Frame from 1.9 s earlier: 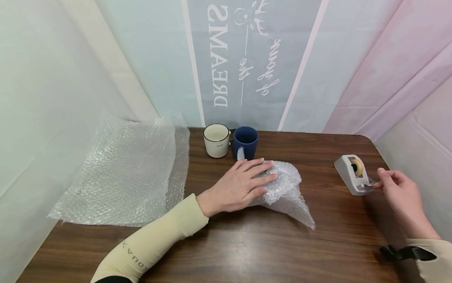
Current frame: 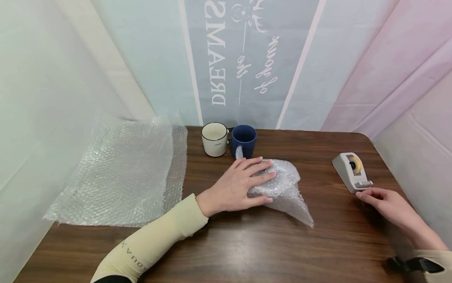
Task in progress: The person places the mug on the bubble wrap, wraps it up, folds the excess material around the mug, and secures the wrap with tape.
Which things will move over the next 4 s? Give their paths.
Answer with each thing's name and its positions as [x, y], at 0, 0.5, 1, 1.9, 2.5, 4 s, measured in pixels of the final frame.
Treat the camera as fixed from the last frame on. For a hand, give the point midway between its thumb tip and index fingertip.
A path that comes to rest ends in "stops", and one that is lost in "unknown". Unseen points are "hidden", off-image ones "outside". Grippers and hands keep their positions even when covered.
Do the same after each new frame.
piece of clear tape: [358, 193] [319, 187] [296, 193] [285, 194] [279, 190] [275, 188]
right hand: [364, 198] [327, 194] [301, 204] [294, 202] [292, 201] [279, 193]

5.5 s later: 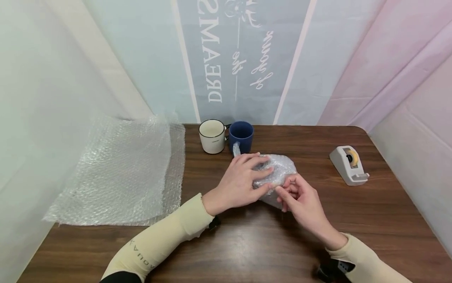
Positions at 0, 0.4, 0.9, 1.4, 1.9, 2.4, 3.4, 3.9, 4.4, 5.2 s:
bubble-wrapped mug bundle: [274, 176] [273, 177] [273, 178] [273, 178] [274, 178] [269, 178] [273, 176] [281, 170] [289, 158] [291, 137]
left hand: [277, 179] [277, 179] [278, 179] [277, 179] [275, 174] [252, 174] [263, 178] [272, 173] [281, 156] [285, 132]
right hand: [285, 190] [286, 191] [289, 191] [291, 192] [299, 190] [287, 184] [286, 181] [295, 175] [303, 161] [304, 138]

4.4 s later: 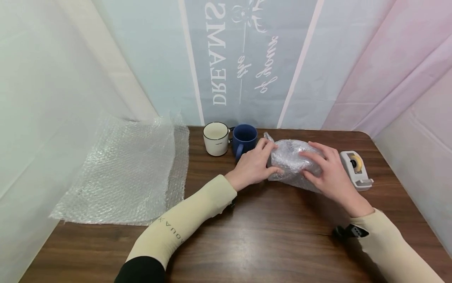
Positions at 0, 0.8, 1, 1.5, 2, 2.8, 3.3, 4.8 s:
bubble-wrapped mug bundle: [292, 161] [295, 140] stops
bubble wrap sheet: [123, 171] [123, 171] [123, 171] [123, 171] [123, 171] [123, 170] [121, 171] [219, 154]
left hand: [285, 159] [289, 135] [289, 134] [285, 134] [253, 144] [174, 163] [163, 160] [222, 198]
right hand: [307, 164] [308, 142] [308, 140] [312, 138] [320, 151] [314, 177] [314, 180] [308, 173]

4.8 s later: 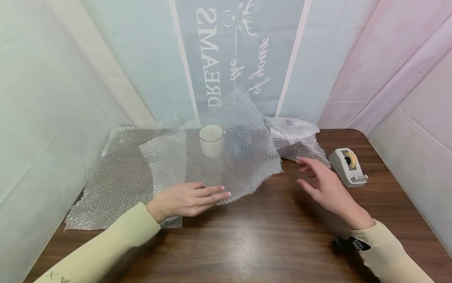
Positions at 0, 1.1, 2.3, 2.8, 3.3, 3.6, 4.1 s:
bubble wrap sheet: [213, 155] [244, 184] [255, 201] [258, 203] [259, 203] [258, 203] hidden
left hand: [218, 198] [212, 190] [214, 203] unknown
right hand: [303, 171] [317, 207] [331, 221] [334, 213] [278, 176] [249, 162] [246, 157]

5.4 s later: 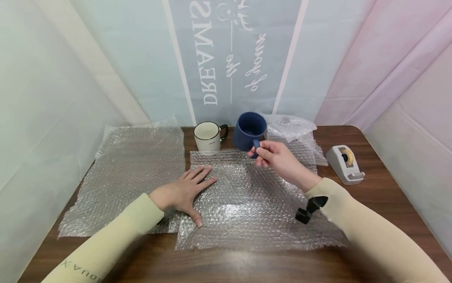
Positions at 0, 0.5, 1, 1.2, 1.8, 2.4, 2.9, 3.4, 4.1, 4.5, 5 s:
blue mug: [251, 132] [256, 167] [252, 176] stops
right hand: [258, 152] [271, 188] [270, 197] [273, 198] [287, 203] [287, 201] [286, 201] [283, 202] [281, 202] [280, 202] [287, 200]

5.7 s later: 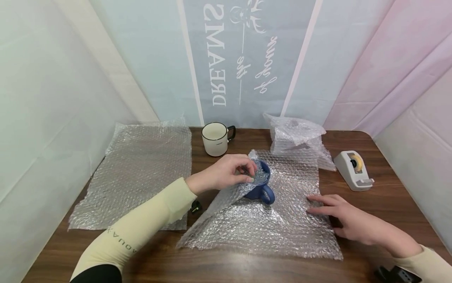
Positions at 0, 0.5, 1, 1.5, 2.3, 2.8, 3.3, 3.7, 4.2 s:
bubble wrap sheet: [261, 208] [259, 208] [249, 204] [248, 201] stops
right hand: [325, 222] [320, 212] [297, 182] [278, 178] [267, 195] [263, 197] [284, 184] [307, 170] [298, 165]

